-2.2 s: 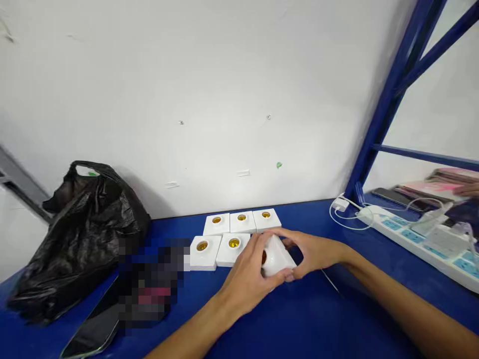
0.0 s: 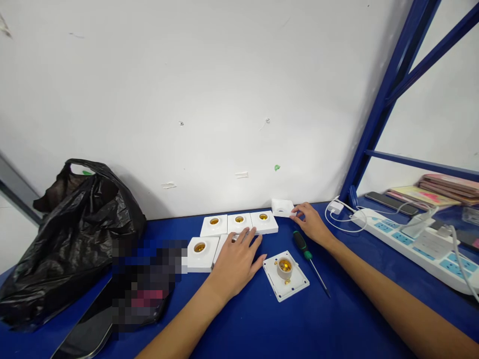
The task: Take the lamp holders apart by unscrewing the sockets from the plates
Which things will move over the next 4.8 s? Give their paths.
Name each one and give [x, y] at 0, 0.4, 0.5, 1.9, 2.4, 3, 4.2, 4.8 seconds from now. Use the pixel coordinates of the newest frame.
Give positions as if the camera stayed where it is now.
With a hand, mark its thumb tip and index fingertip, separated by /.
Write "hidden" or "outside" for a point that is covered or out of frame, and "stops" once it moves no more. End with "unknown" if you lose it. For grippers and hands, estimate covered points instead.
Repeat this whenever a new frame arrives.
white lamp holder cover: [264, 222] [264, 222] [264, 222] [270, 225] [265, 241] [266, 240] [253, 242] [259, 253]
base plate with brass socket: [263, 216] [263, 216] [263, 216] [271, 220] [268, 240] [267, 245] hidden hidden
green and black screwdriver: [309, 258] [309, 258] [309, 258] [309, 258] [309, 258] [309, 258] [305, 244] [273, 240]
left hand: [265, 254]/[264, 239] [266, 252]/[262, 238] [265, 251]/[261, 239] [259, 250]/[253, 226] [267, 255]/[256, 216] [260, 247]/[256, 240] [251, 240]/[251, 235] [268, 263]/[265, 235]
right hand: [288, 214]/[288, 210] [288, 212]/[289, 205] [288, 211]/[287, 204] [274, 236]/[269, 224] [271, 236]/[263, 239] [276, 247]/[267, 232] [284, 222]/[278, 218] [274, 225]/[269, 223]

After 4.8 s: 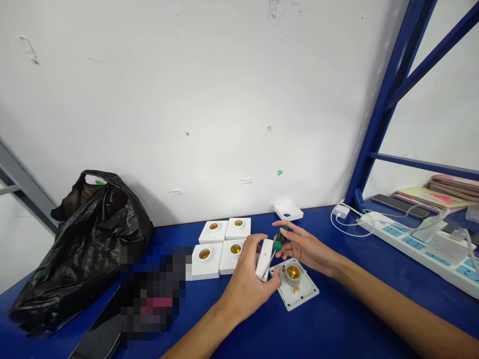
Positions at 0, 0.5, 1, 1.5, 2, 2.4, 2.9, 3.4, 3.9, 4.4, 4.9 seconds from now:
white lamp holder cover: [264, 258] [267, 262] [268, 261] [269, 260] [272, 262] [275, 263] [274, 262] [272, 261] [239, 240] [252, 242] [261, 238]
green and black screwdriver: [278, 244] [286, 230] [289, 228] [292, 229] [293, 228] [306, 223] [319, 266] stops
left hand: [273, 268]/[270, 240] [285, 276]/[269, 237] [286, 275]/[267, 235] [281, 276]/[270, 237] [288, 275]/[271, 239] [289, 277]/[274, 241] [282, 278]/[274, 240] [280, 282]/[269, 237] [243, 230]/[234, 219] [251, 235]/[242, 226] [262, 240]/[246, 226]
right hand: [279, 230]/[273, 227] [291, 215]/[288, 210] [297, 211]/[295, 207] [296, 213]/[299, 210] [296, 214]/[299, 210] [309, 206]/[312, 200] [300, 257]/[297, 246] [283, 285]/[264, 240] [289, 268]/[273, 233] [300, 277]/[281, 245] [286, 262]/[278, 240]

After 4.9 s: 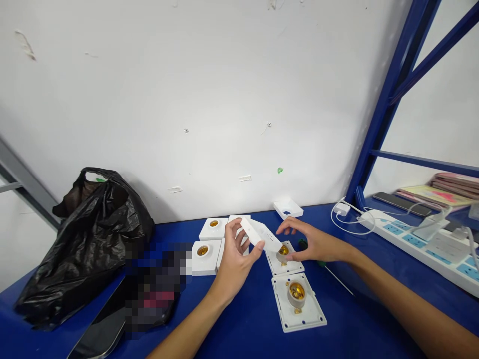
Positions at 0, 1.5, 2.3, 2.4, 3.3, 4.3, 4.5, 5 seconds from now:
white lamp holder cover: [260, 235] [265, 212] stops
white lamp holder cover: [220, 256] [220, 256] [220, 256] [220, 256] [220, 256] [220, 256] [242, 261] [245, 262]
left hand: [261, 238]/[246, 223] [246, 243]/[247, 238] [244, 243]/[246, 239] [244, 243]/[246, 239] [245, 244]/[251, 240] [250, 249]/[255, 244] [259, 264]/[256, 243] [260, 282]/[258, 244]
right hand: [285, 259]/[277, 237] [273, 219]/[273, 219] [274, 218]/[274, 220] [273, 219]/[272, 219] [291, 231]/[290, 233] [290, 246]/[291, 244] stops

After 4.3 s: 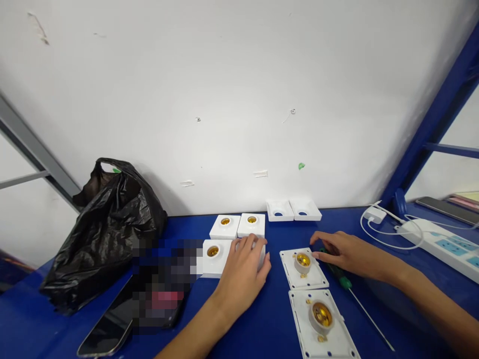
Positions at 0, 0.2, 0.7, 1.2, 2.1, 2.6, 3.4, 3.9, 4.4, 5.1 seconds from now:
white lamp holder cover: [262, 257] [257, 267] [260, 270] [261, 270] [267, 269] [276, 259] [273, 254] [273, 253] [272, 253] [267, 249]
base plate with brass socket: hidden [253, 270] [257, 272] [257, 273] [262, 275] [263, 274] [261, 268] [263, 266] [263, 269] [258, 266]
green and black screwdriver: [347, 284] [347, 284] [347, 284] [347, 284] [350, 284] [323, 232] [310, 226] [311, 226] [313, 223] [306, 232]
left hand: [265, 254]/[271, 248] [275, 273]/[272, 247] [275, 293]/[274, 248] [272, 272]/[266, 245] [286, 308]/[276, 256] [296, 278]/[277, 240] [294, 269]/[271, 238] [292, 267]/[271, 237] [292, 267]/[272, 237] [284, 258]/[266, 233]
right hand: [312, 254]/[311, 251] [314, 260]/[311, 254] [315, 257]/[311, 255] [313, 256]/[311, 254] [317, 263]/[312, 256] [331, 208]/[319, 206] [329, 213]/[323, 205] [334, 214]/[329, 203] [336, 213]/[333, 202] [324, 226]/[317, 222]

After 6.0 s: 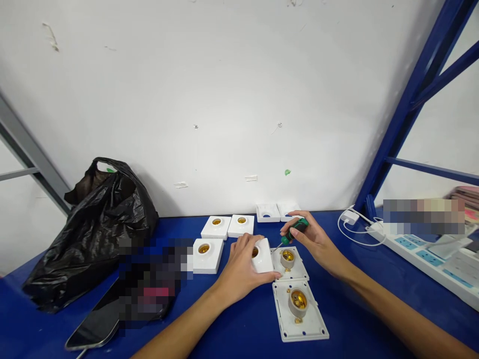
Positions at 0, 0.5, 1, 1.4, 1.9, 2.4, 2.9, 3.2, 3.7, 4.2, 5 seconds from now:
white lamp holder cover: [262, 256] [263, 254] [261, 249] [266, 253] [240, 235] [241, 235] [263, 239] [275, 219] [287, 207] stops
base plate with brass socket: [255, 252] [256, 250] [268, 246] [276, 251] [266, 258] [260, 267] stops
green and black screwdriver: [287, 238] [292, 232] [314, 263] [317, 267] stops
left hand: [278, 277]/[267, 240] [279, 273]/[268, 239] [272, 261]/[261, 232] [282, 272]/[267, 233] [243, 228]/[239, 218] [226, 223]/[236, 217] [266, 244]/[258, 220] [261, 236]/[251, 216] [264, 250]/[266, 241] [265, 251]/[266, 241] [256, 244]/[259, 236]
right hand: [292, 228]/[288, 216] [300, 219]/[299, 207] [296, 245]/[301, 243] [278, 278]/[267, 229] [277, 274]/[270, 233] [271, 275]/[263, 252] [270, 273]/[270, 263] [282, 235]/[283, 238] [292, 212]/[292, 214] [294, 217]/[296, 213] [296, 213]/[297, 210]

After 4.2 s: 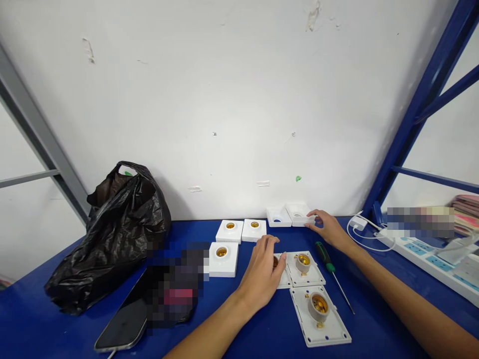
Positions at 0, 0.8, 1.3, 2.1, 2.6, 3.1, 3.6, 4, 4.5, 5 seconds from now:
white lamp holder with brass socket: [254, 229] [254, 229] [254, 229] [257, 234] [261, 224] [260, 324] [257, 315] [283, 268] [285, 276] [282, 271]
green and black screwdriver: [332, 270] [332, 270] [332, 270] [332, 270] [332, 270] [331, 261] [333, 252] [333, 230] [316, 235] [320, 233]
left hand: [283, 255]/[283, 245] [274, 248]/[276, 240] [268, 247]/[267, 238] [264, 237]/[261, 220] [269, 237]/[265, 211] [265, 327]/[263, 288] [252, 354]/[271, 284] [295, 281]/[285, 245] [300, 294]/[287, 251] [298, 288]/[284, 248]
right hand: [305, 223]/[307, 219] [309, 218]/[309, 216] [299, 239]/[297, 244] [308, 236]/[306, 230] [306, 246]/[305, 233] [311, 236]/[309, 235] [312, 227]/[313, 232] [333, 206]/[323, 214] [327, 213]/[317, 219] [337, 214]/[322, 216]

